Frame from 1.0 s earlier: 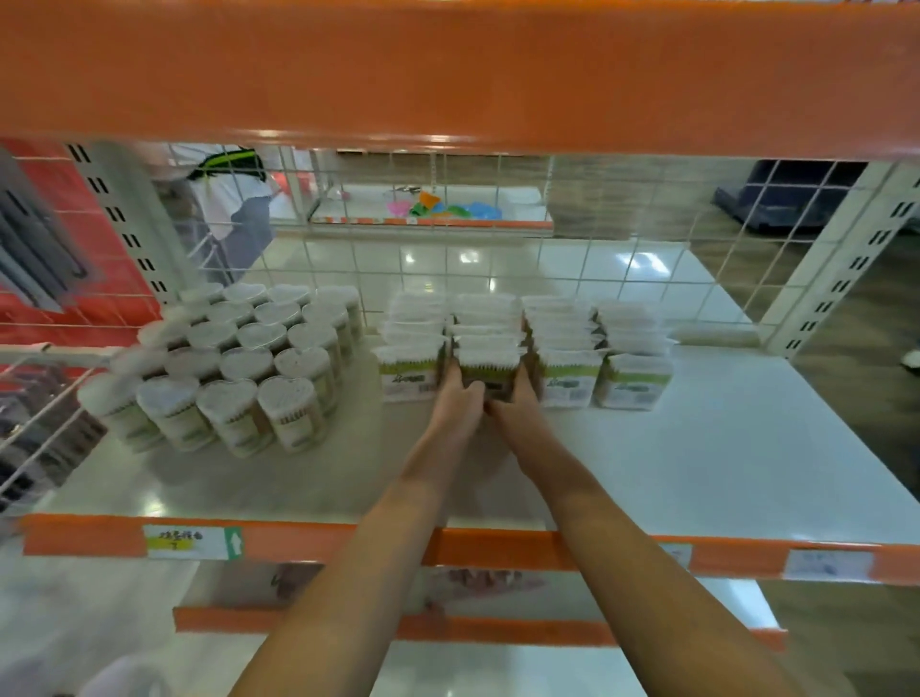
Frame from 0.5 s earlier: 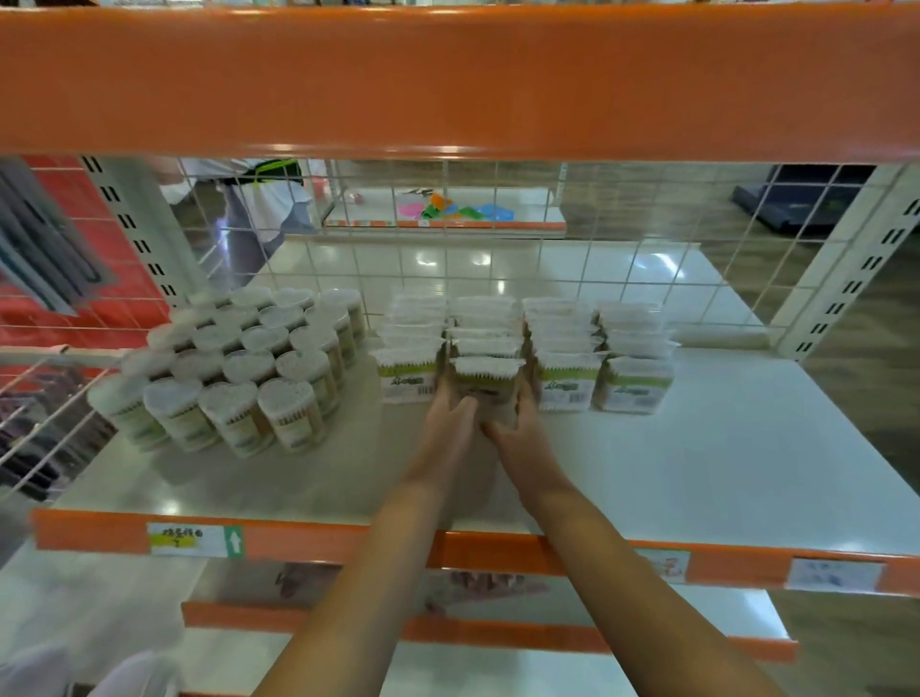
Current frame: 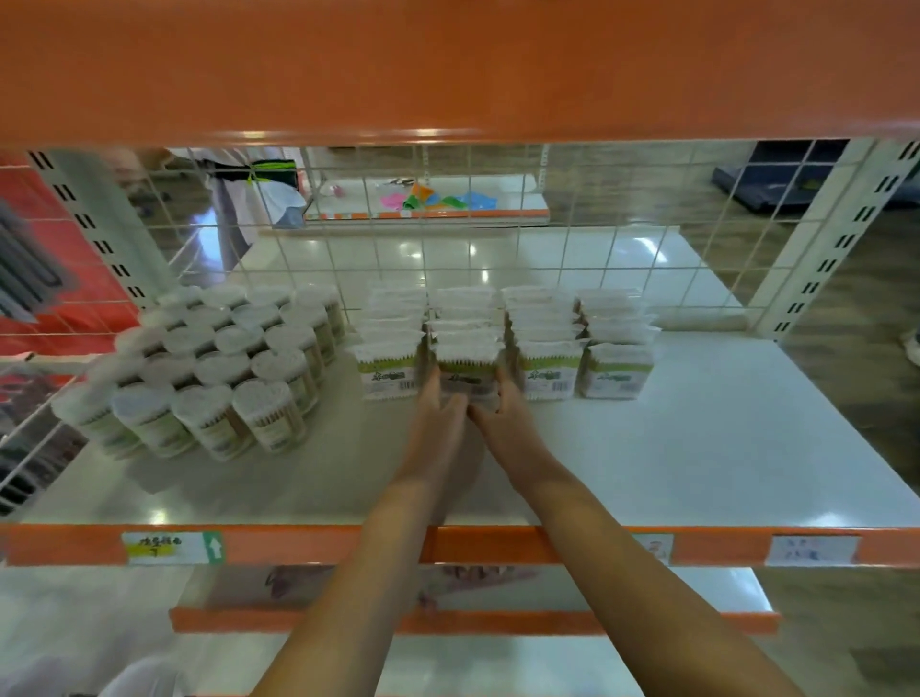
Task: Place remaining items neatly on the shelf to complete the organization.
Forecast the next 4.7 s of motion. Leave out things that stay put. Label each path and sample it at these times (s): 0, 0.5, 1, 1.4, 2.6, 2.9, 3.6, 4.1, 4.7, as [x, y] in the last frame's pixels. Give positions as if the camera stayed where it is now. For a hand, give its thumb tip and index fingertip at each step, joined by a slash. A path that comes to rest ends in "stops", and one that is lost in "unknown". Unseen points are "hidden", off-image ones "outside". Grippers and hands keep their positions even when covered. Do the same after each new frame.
left hand: [473, 382]/[472, 346] [372, 359]/[358, 346] [369, 351]/[385, 343] [392, 391]/[385, 366] [550, 380]/[526, 367] [605, 391]/[578, 372] [633, 378]/[617, 354] [538, 399]/[517, 373] [536, 372]/[514, 347]
right hand: [456, 396]/[463, 350] [395, 384]/[401, 357] [387, 378]/[395, 353] [494, 403]/[497, 378] [605, 384]/[590, 368] [652, 362]/[635, 368] [646, 366]/[623, 358] [585, 392]/[569, 370] [558, 377]/[556, 352]

